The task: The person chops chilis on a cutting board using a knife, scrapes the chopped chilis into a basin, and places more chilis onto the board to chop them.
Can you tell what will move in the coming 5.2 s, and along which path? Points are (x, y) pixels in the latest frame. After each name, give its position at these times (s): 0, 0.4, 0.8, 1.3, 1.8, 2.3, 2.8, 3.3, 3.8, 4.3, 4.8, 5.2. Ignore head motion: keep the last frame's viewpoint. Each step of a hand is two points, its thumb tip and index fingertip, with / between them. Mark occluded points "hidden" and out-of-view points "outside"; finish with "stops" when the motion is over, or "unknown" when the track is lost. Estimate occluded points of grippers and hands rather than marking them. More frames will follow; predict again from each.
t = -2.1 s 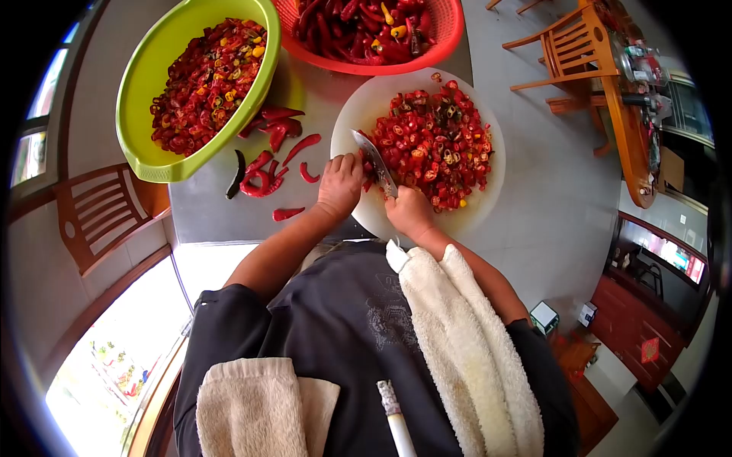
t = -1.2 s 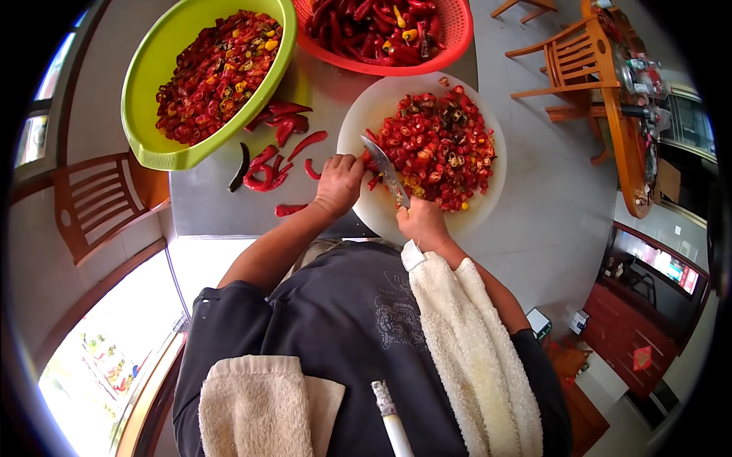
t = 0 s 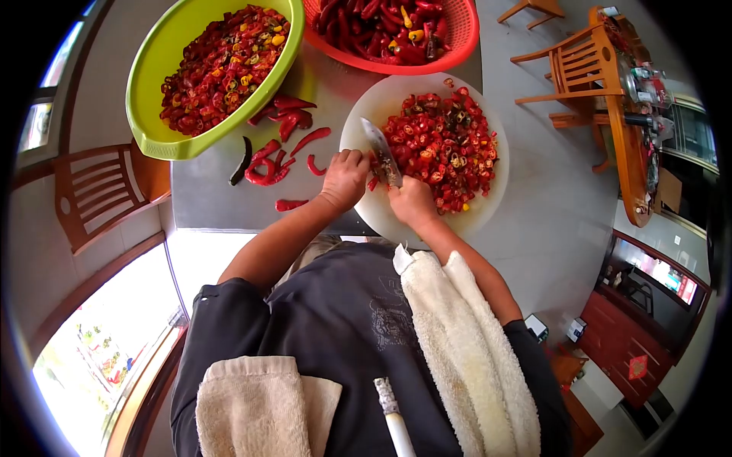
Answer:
steel kitchen knife: (383, 155) (395, 169) (393, 173) (389, 170) (395, 162) (383, 160) (395, 171) (384, 168) (398, 169) (385, 182) (396, 170) (381, 187)
left hand: (365, 171)/(368, 159) (371, 170)/(373, 156) (371, 169)/(370, 166) (371, 171)/(370, 168) (369, 170)/(370, 164) (368, 168)/(373, 162) (364, 158)/(369, 152) (358, 164)/(368, 155) (357, 169)/(360, 161) (357, 169)/(360, 165) (353, 165)/(356, 158) (299, 173)/(301, 166)
right hand: (393, 187)/(399, 189) (407, 205)/(413, 207) (407, 207)/(413, 209) (407, 205)/(411, 206) (405, 195)/(410, 200) (399, 192)/(403, 194) (408, 204)/(415, 207) (399, 196)/(403, 198) (409, 204)/(414, 207) (400, 216)/(405, 218) (406, 204)/(411, 208) (396, 216)/(402, 217)

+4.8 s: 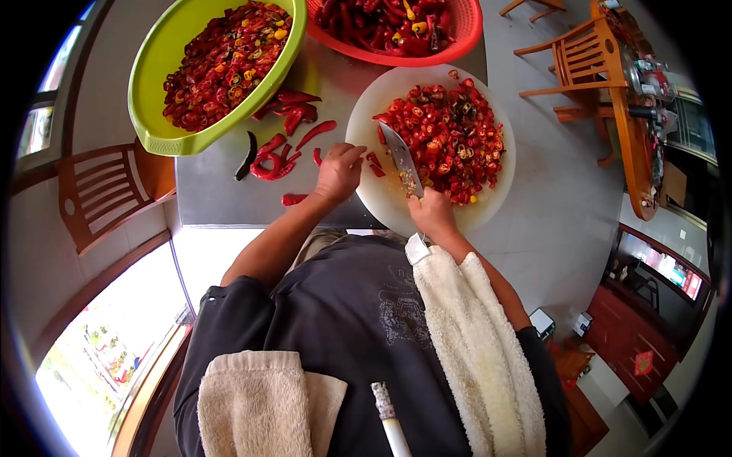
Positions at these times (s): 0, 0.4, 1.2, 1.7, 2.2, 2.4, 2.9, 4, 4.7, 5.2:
steel kitchen knife: (403, 162) (388, 180) (419, 154) (420, 157) (418, 158) (419, 159) (420, 159) (423, 150) (428, 156) (425, 159)
handful of red and yellow chilis: hidden hidden hidden (429, 32) (428, 37) (423, 38) (421, 36) (390, 120) (406, 160) (407, 161)
left hand: (359, 157)/(362, 151) (304, 166)/(307, 159) (395, 53)/(394, 41) (412, 51)/(446, 19) (420, 52)/(451, 32) (416, 51)/(445, 34) (414, 47)/(431, 33) (388, 141)/(379, 115) (403, 177)/(400, 136) (403, 177)/(398, 143)
right hand: (413, 197)/(419, 201) (403, 208)/(409, 210) (432, 187)/(434, 189) (435, 190)/(437, 196) (433, 190)/(435, 197) (434, 190)/(436, 197) (432, 190)/(437, 197) (436, 183)/(438, 181) (439, 188)/(441, 187) (439, 194)/(442, 195)

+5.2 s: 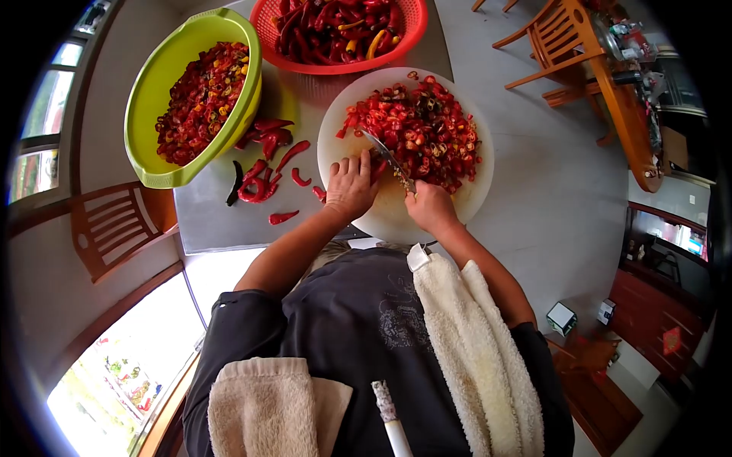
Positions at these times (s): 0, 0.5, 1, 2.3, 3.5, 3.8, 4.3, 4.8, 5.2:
steel kitchen knife: (392, 162) (381, 151) (390, 167) (382, 158) (390, 163) (384, 178) (370, 164) (387, 172) (376, 177)
left hand: (375, 183)/(364, 151) (374, 183)/(362, 152) (374, 181)/(361, 154) (373, 182)/(361, 161) (373, 184)/(353, 159) (370, 185)/(356, 164) stops
right hand: (411, 194)/(416, 194) (399, 182)/(402, 183) (410, 198)/(416, 199) (398, 187)/(404, 188) (406, 196)/(413, 198) (405, 208)/(411, 210) (393, 194)/(397, 195) (404, 206)/(411, 207) (397, 207)/(402, 207)

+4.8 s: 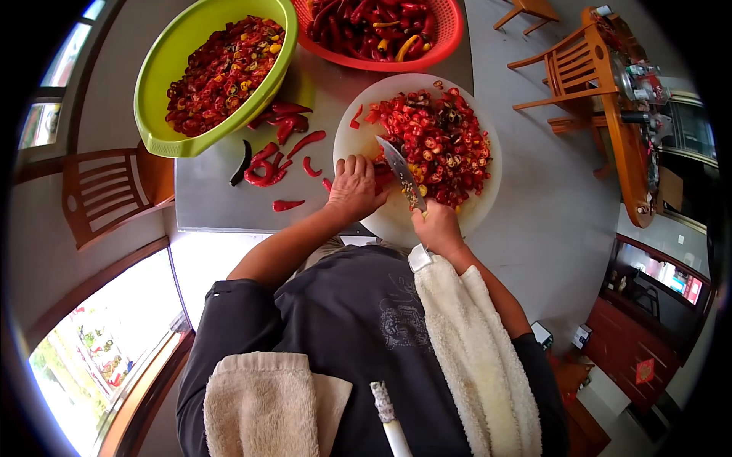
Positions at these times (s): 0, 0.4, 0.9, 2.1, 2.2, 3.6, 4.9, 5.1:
left hand: (386, 191)/(369, 162) (381, 187)/(371, 165) (388, 180)/(373, 156) (387, 185)/(371, 155) (383, 186)/(370, 157) (380, 189)/(362, 152) (370, 187)/(366, 157) (371, 187)/(366, 162)

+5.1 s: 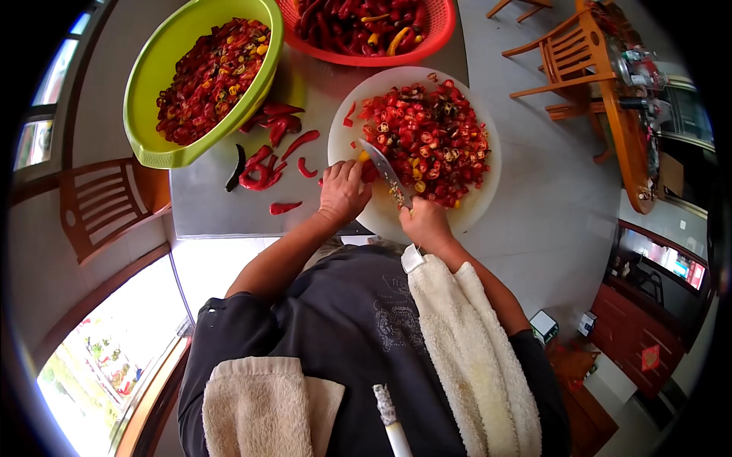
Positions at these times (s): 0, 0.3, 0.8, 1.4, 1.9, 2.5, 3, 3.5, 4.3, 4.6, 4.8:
steel kitchen knife: (388, 175) (383, 178) (376, 167) (380, 174) (379, 156) (385, 174) (376, 159) (381, 174) (383, 165) (379, 176) (376, 173)
right hand: (405, 209)/(410, 212) (402, 210)/(406, 214) (394, 197)/(396, 199) (400, 208)/(405, 210) (391, 190)/(399, 191) (406, 205)/(410, 207) (393, 192)/(398, 194) (400, 207)/(405, 210) (396, 198)/(400, 200) (396, 206)/(401, 209) (396, 206)/(400, 209)

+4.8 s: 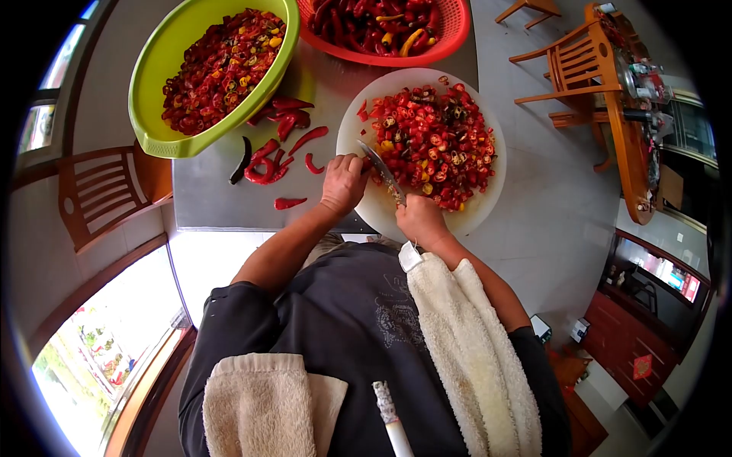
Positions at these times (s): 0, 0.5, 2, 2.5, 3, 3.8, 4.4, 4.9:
steel kitchen knife: (384, 173) (395, 163) (381, 180) (385, 176) (374, 172) (383, 186) (385, 168) (411, 173)
left hand: (369, 173)/(363, 166) (374, 168)/(372, 155) (358, 174)/(362, 164) (359, 174)/(360, 164) (359, 173)/(360, 163) (361, 173)/(358, 164) (364, 171)/(365, 164) (290, 123)/(300, 128)
right hand: (403, 206)/(406, 209) (406, 194)/(411, 196) (390, 214)/(396, 219) (397, 211)/(403, 217) (388, 205)/(391, 207) (398, 218)/(403, 222) (395, 203)/(400, 204) (408, 209)/(414, 207)

